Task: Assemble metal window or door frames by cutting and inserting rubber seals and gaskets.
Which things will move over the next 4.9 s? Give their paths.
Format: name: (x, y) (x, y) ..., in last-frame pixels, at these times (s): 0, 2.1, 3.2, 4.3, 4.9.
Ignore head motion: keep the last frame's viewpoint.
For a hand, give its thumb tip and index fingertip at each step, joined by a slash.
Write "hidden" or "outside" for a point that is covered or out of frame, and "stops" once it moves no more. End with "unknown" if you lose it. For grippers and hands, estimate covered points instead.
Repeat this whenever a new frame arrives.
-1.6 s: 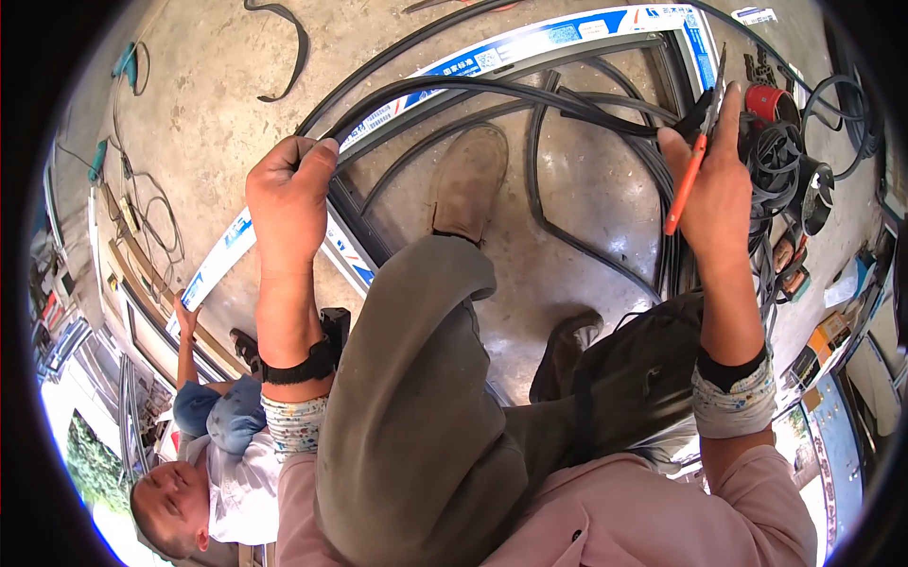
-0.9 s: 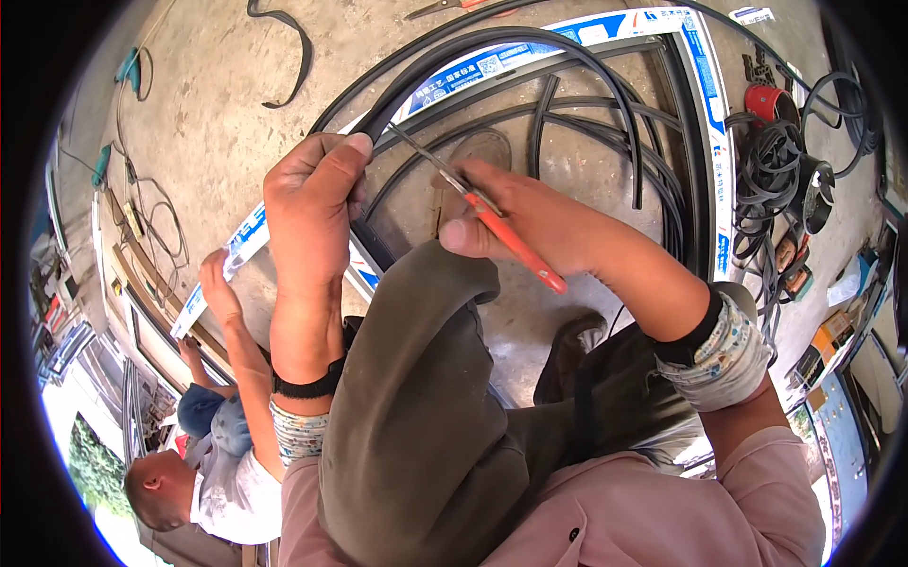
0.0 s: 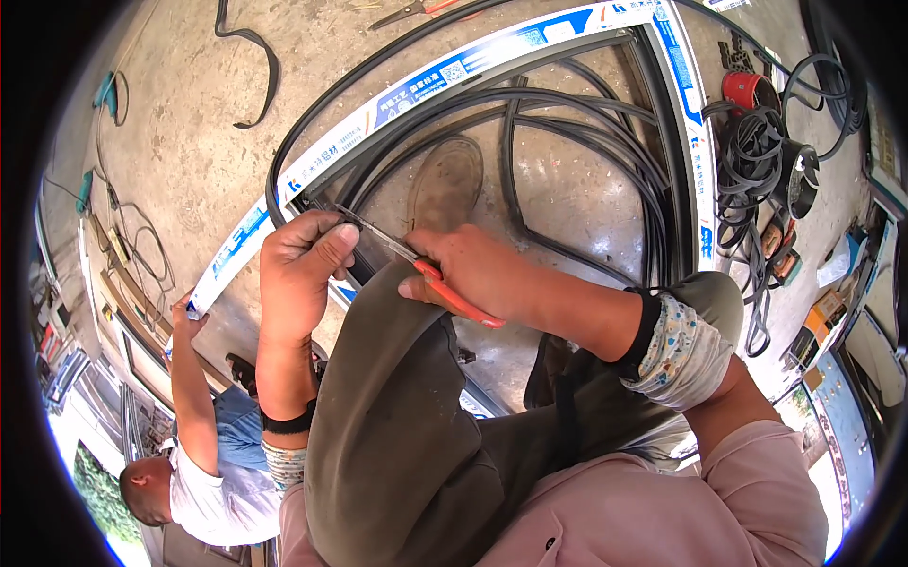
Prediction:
red-handled scissors: (423, 266) (307, 203) (519, 98) (581, 81) (580, 55)
long black rubber seal strip: (319, 102) (416, 47) (471, 54) (334, 109) (302, 130)
cut length of black rubber seal: hidden hidden hidden (450, 131) (437, 117)
left hand: (343, 221)/(346, 226) (62, 312)/(63, 321) (430, 268)/(403, 230) (257, 284)/(254, 302) (271, 249)/(273, 263)
right hand: (408, 292)/(420, 258) (347, 219)/(346, 167) (464, 112)/(493, 84) (547, 71)/(562, 70) (557, 37)/(579, 45)

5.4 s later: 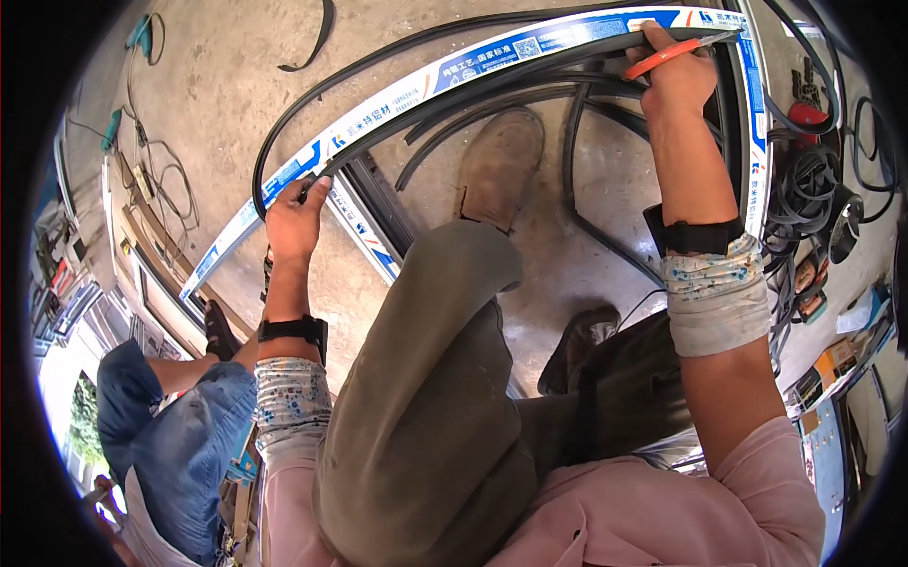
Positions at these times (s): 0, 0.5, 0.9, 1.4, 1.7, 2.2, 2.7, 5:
red-handled scissors: (678, 50) (678, 48) (673, 45) (498, 230) (458, 240) (440, 240) (450, 201) (364, 249)
long black rubber seal strip: (326, 82) (330, 81) (331, 79) (349, 73) (357, 71) (368, 64) (377, 45) (296, 136)
cut length of black rubber seal: (475, 89) (482, 90) (475, 89) (496, 86) (509, 90) (537, 84) (584, 70) hidden
left hand: (323, 182)/(314, 184) (328, 172)/(315, 178) (323, 172)/(317, 178) (312, 186)/(315, 190) (350, 187)/(354, 189) (361, 207)/(356, 211) (432, 177)/(434, 144) (64, 322)/(73, 307)
right hand: (645, 24)/(662, 27) (647, 23)/(664, 31) (649, 21)/(660, 32) (479, 269)/(493, 209) (425, 283)/(424, 204) (409, 283)/(424, 223) (425, 221)/(444, 169) (274, 285)/(338, 220)

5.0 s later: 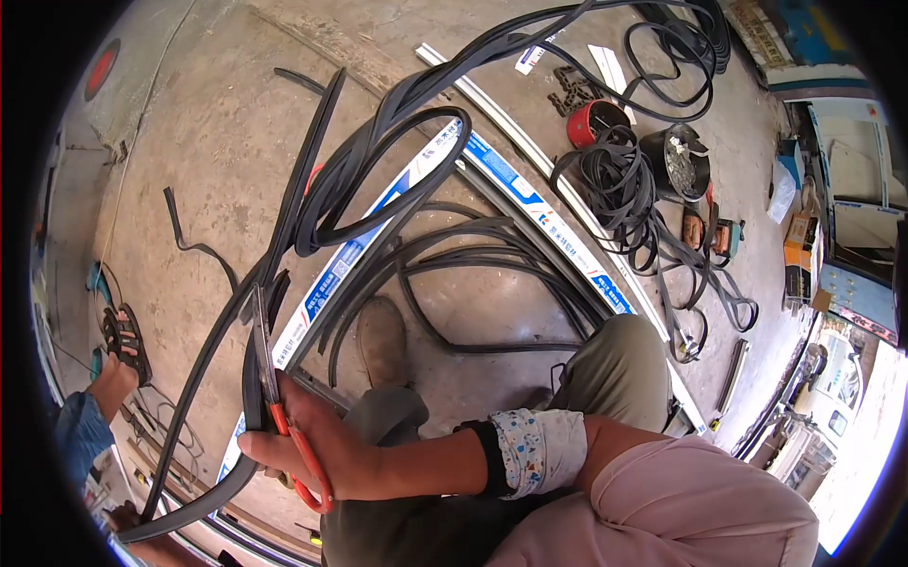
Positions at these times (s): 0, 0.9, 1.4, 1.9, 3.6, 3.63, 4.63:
red-handled scissors: (278, 411) (392, 158) (447, 254) (457, 204) (459, 178) stops
long black rubber seal strip: (255, 369) (259, 279) (378, 305) (374, 276) (349, 294) stops
left hand: (124, 492)/(130, 485) (191, 430)/(185, 424) (294, 410)/(281, 417) (294, 394)/(285, 391) (290, 382)/(282, 387) stops
right hand: (254, 423)/(270, 405) (363, 86)/(371, 69) (416, 242)/(427, 235) (429, 200)/(441, 194) (429, 182)/(441, 170) (429, 183)/(440, 171) (427, 173)/(438, 169)

